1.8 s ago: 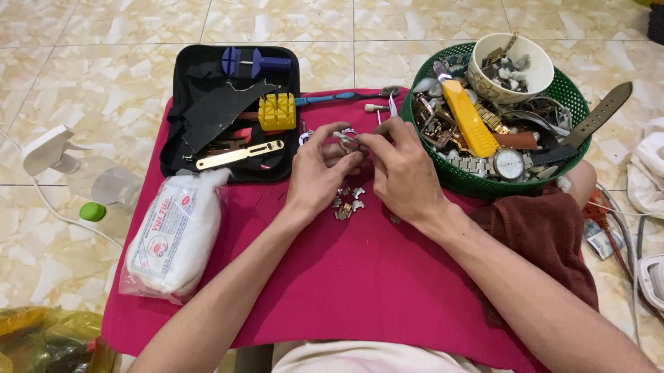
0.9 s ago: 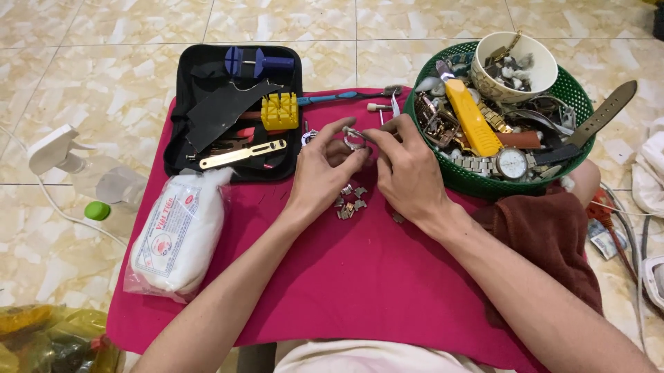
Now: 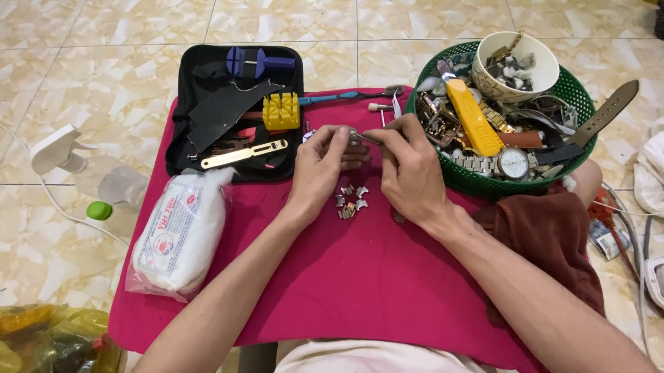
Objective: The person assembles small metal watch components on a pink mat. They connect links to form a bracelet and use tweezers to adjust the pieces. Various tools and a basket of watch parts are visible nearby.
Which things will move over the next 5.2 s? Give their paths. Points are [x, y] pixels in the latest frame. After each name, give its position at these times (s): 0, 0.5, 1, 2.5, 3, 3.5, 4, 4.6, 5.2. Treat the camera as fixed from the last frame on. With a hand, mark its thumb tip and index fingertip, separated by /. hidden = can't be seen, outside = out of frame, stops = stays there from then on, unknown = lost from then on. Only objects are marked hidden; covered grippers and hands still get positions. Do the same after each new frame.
small cotton wad: hidden hidden hidden [348, 136] [359, 120] [348, 131] [346, 133] [344, 132] [349, 128]
left hand: [344, 129]/[359, 130] [347, 130]/[359, 136] [341, 125]/[350, 135] [339, 124]/[351, 144] [342, 135]/[353, 128] [364, 142]/[360, 124] [367, 153]/[355, 126] [364, 152]/[348, 126] [361, 149]/[343, 125]
right hand: [389, 141]/[366, 133] [388, 143]/[366, 136] [390, 146]/[374, 132] [383, 147]/[365, 137] [390, 142]/[379, 128] [384, 144]/[366, 134] stops

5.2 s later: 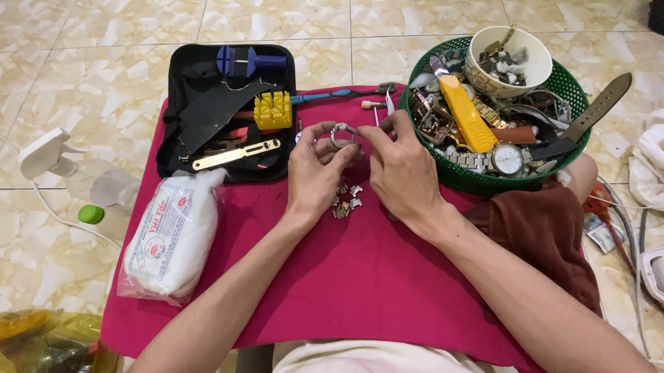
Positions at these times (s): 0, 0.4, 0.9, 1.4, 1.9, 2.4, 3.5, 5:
silver watch case ring: [342, 136] [333, 128] [329, 128] [334, 129] [345, 133] [349, 138] [346, 135] [338, 133]
left hand: [354, 147]/[336, 123] [346, 139]/[328, 118] [344, 133]/[324, 117] [349, 135]/[331, 121] [360, 147]/[340, 121] [362, 150]/[345, 123] [358, 148]/[340, 124] [352, 141]/[331, 123]

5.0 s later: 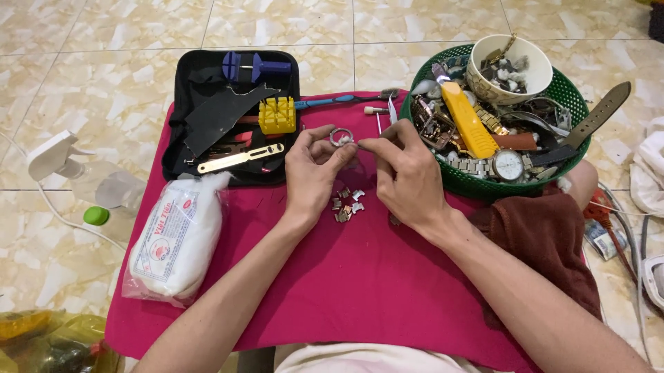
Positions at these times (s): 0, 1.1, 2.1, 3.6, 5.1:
small cotton wad: [344, 140] [343, 136] [350, 131] [345, 136] [353, 127]
left hand: [355, 145]/[334, 128] [361, 158]/[345, 133] [353, 146]/[332, 128] [365, 159]/[345, 136] [351, 146]/[342, 120]

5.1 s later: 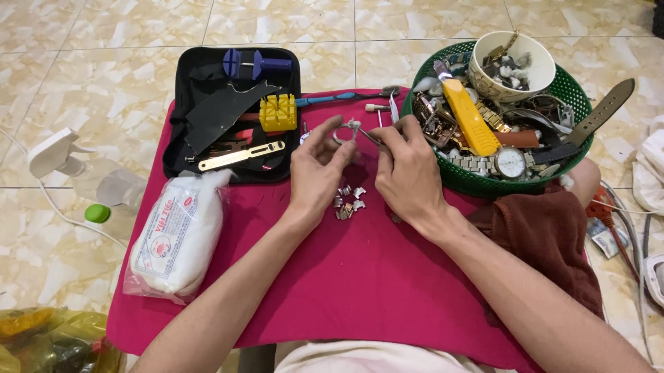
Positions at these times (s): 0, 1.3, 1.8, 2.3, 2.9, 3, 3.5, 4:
small cotton wad: [354, 124] [351, 129] [352, 129] [349, 133] [352, 133] [352, 133] [347, 137] [346, 139]
left hand: [352, 144]/[343, 118] [352, 141]/[335, 119] [354, 138]/[331, 119] [353, 139]/[330, 118] [350, 141]/[334, 114] [348, 142]/[334, 116] [350, 144]/[337, 117] [353, 148]/[339, 118]

